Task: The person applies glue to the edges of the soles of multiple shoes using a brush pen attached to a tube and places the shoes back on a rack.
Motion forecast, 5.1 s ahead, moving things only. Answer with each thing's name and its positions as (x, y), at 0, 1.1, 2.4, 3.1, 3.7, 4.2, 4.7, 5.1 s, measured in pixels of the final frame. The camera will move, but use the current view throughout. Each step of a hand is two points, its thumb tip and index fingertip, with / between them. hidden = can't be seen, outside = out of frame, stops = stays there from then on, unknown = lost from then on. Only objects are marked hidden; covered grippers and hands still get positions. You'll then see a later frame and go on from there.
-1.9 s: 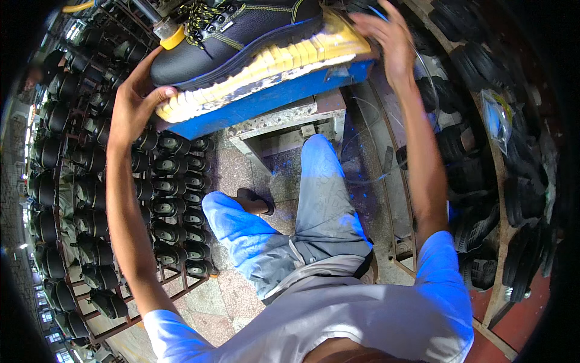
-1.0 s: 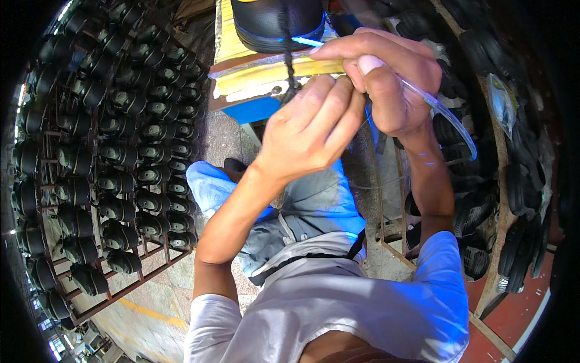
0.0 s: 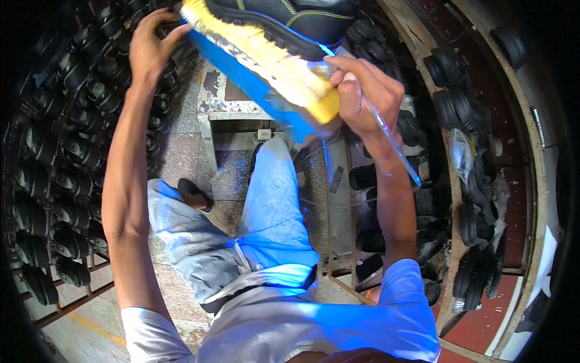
blue marking pen with clear tube: (346, 73) (373, 75) hidden hidden (114, 194) (128, 178) (389, 32) (358, 47)
blue turntable with yellow padding: (258, 73) (270, 75) (267, 67) stops
black rubber sole: (267, 33) (285, 38) (290, 40) (267, 16) (267, 16) (267, 16) (267, 16) (275, 29)
black shoe upper on green last: (285, 14) (294, 20) (306, 3) (155, 234) (106, 267) hidden hidden hidden
black shoe upper on green last: hidden hidden hidden hidden (121, 205) (125, 217) (196, 65) outside
left hand: (185, 25)/(171, 12) (155, 38)/(172, 31) (283, 18)/outside (160, 252)/(139, 227) (105, 259)/(101, 254) (136, 247)/(106, 229) (155, 131)/(113, 64) (207, 23)/outside
right hand: (351, 73)/(334, 58) (371, 76)/(364, 62) (309, 57)/(342, 45) (375, 35)/(360, 17) (112, 220)/(110, 204) (130, 211)/(126, 193) (329, 55)/(356, 15) (318, 46)/(331, 19)

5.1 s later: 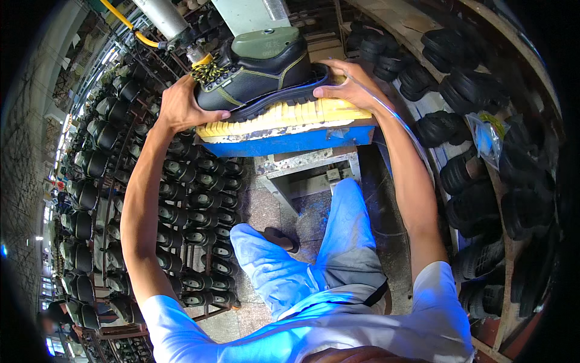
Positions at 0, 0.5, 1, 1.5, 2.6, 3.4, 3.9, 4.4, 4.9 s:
blue marking pen with clear tube: (349, 77) (357, 74) (356, 71) (356, 70) (342, 66) (355, 148) (291, 157) (311, 100) (309, 134)
blue turntable with yellow padding: (285, 129) (285, 129) (285, 129) (285, 129) (285, 129) (299, 156) (279, 157) (277, 129) (305, 152)
black rubber sole: (276, 98) (279, 102) (271, 107) (276, 106) (269, 110) (276, 151) (261, 151) (267, 103) (282, 128)
black shoe upper on green last: (258, 74) (266, 77) (261, 80) (266, 78) (265, 84) (278, 121) (259, 127) (260, 95) (275, 102)
left hand: (226, 115)/(201, 83) (234, 115)/(212, 85) (212, 118)/(213, 85) (223, 107)/(219, 84) (216, 125)/(209, 88) (339, 194)/(341, 180) (308, 192)/(293, 186) (222, 149)/(210, 145) (274, 176)/(271, 158)
right hand: (313, 97)/(318, 62) (321, 94)/(324, 61) (322, 92)/(327, 64) (326, 91)/(332, 63) (321, 80)/(320, 65) (372, 150)/(352, 142) (300, 154)/(285, 148) (310, 97)/(299, 94) (319, 137)/(303, 131)

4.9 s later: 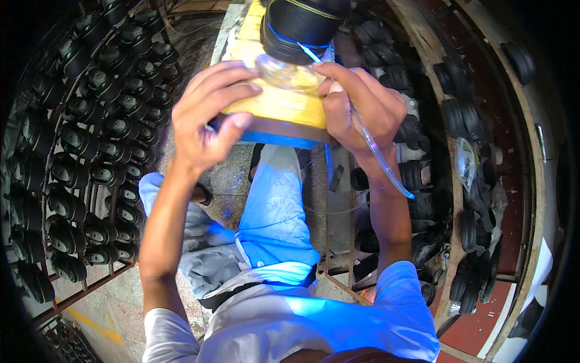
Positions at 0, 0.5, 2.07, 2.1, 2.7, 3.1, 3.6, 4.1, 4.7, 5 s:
blue marking pen with clear tube: (330, 76) (293, 43) (366, 81) (372, 77) (415, 69) (128, 126) (150, 142) (239, 132) (371, 62) (359, 48)
blue turntable with yellow padding: (276, 95) (260, 62) (269, 54) stops
black rubber sole: (292, 53) (300, 27) (295, 28) (301, 26) (264, 4) (264, 4) (264, 4) (264, 4) (318, 13) (269, 35)
black shoe upper on green last: (301, 20) (302, 14) outside outside (163, 181) (120, 208) hidden hidden hidden hidden
black shoe upper on green last: hidden hidden hidden hidden hidden hidden (133, 141) (189, 179) outside outside
left hand: (249, 111)/(253, 86) (158, 39)/(169, 29) (296, 7)/outside (305, 7)/outside (167, 201)/(126, 169) (113, 213)/(112, 199) (117, 192)/(113, 181) (176, 213)/(145, 152) (199, 25)/outside (199, 32)/outside
right hand: (342, 85)/(323, 69) (295, 45)/(282, 29) (310, 51)/(342, 33) (316, 42)/(342, 29) (405, 31)/(402, 14) (124, 149)/(122, 134) (127, 147)/(137, 135) (230, 194)/(214, 151) (327, 26)/outside (322, 53)/(337, 18)

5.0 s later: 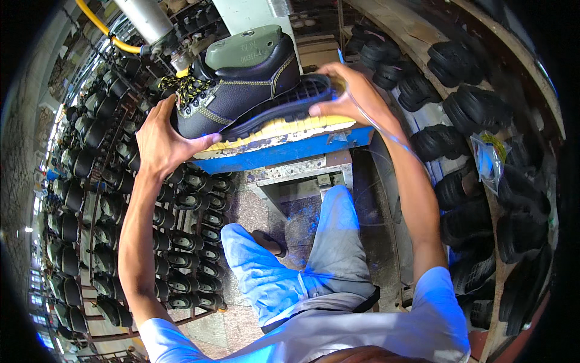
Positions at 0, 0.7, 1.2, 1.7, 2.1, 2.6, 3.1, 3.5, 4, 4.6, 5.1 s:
blue marking pen with clear tube: (346, 91) (363, 78) (358, 72) (365, 76) (371, 89) (371, 91) (334, 58) (373, 64) (371, 146) (289, 171) (287, 119)
blue turntable with yellow padding: (285, 141) (285, 141) (285, 141) (285, 141) (285, 141) (285, 141) (285, 141) (275, 137) (276, 165) (274, 163) (270, 140)
black rubber sole: (276, 109) (267, 114) (267, 117) (266, 112) (272, 115) (264, 109) (269, 111) (262, 113) (274, 151) (271, 151) (259, 111)
black shoe upper on green last: (237, 86) (255, 84) (251, 88) (255, 81) (266, 82) (252, 81) (259, 86) (251, 89) (262, 130) (260, 130) (247, 109)
left hand: (215, 136)/(175, 94) (210, 125)/(202, 88) (199, 131)/(197, 93) (203, 130)/(207, 90) (229, 95)/(213, 86) (209, 131)/(200, 86) (204, 134)/(197, 87) (202, 140)/(193, 100) (299, 208)/(308, 193) (308, 208)/(296, 197) (216, 160)/(191, 160)
right hand: (314, 114)/(319, 70) (321, 104)/(316, 68) (320, 99)/(316, 71) (321, 96)/(317, 69) (322, 104)/(321, 70) (318, 83)/(315, 63) (313, 88)/(313, 69) (380, 65)/(373, 48) (394, 159)/(367, 143) (296, 174)/(282, 165) (287, 116)/(270, 115)

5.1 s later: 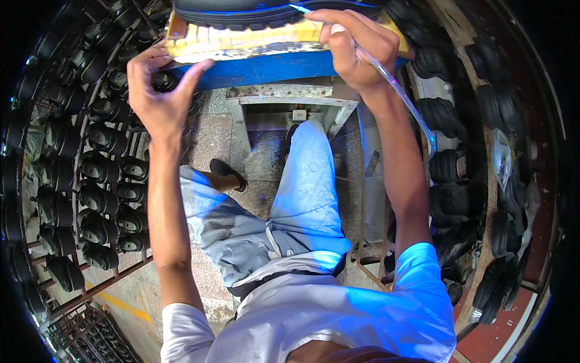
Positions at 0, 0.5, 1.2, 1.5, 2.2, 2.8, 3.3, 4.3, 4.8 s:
blue marking pen with clear tube: (333, 25) (372, 65) (323, 24) (389, 47) (442, 93) (404, 82) (414, 63) (212, 62) (227, 65)
blue turntable with yellow padding: (276, 53) (314, 74) (296, 49) (305, 51) (283, 66) (306, 46) (296, 44) stops
black rubber sole: (267, 19) (315, 30) (295, 5) (312, 7) (285, 35) (314, 13) (311, 8) hidden hidden
black shoe upper on green last: (267, 5) (336, 5) (372, 3) (342, 3) (302, 6) outside outside (194, 121) hidden
left hand: (202, 61)/(168, 56) (278, 63)/(267, 37) (178, 42)/(186, 28) (165, 42)/(184, 25) outside (195, 75)/(196, 62) outside (186, 115)/(187, 109) (169, 124)/(167, 115)
right hand: (335, 22)/(310, 13) (383, 69)/(360, 50) (329, 28)/(317, 5) (392, 48)/(379, 29) (448, 93)/(431, 77) (403, 82)/(389, 52) (344, 24)/(365, 16) (198, 66)/(206, 55) (184, 77)/(194, 66)

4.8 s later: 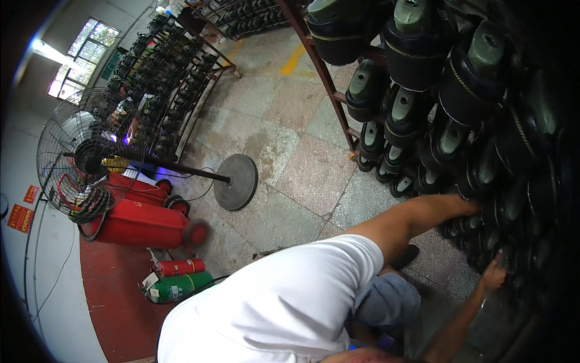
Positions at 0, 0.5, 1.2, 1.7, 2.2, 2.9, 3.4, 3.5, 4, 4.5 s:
blue marking pen with clear tube: (465, 340) outside hidden hidden hidden hidden hidden hidden hidden hidden
black shoe upper on green last: (500, 259) (427, 343) hidden hidden hidden hidden hidden hidden hidden hidden
left hand: (467, 218)/(476, 217) (410, 311)/(460, 296) unknown
right hand: (499, 252)/(503, 260) outside unknown

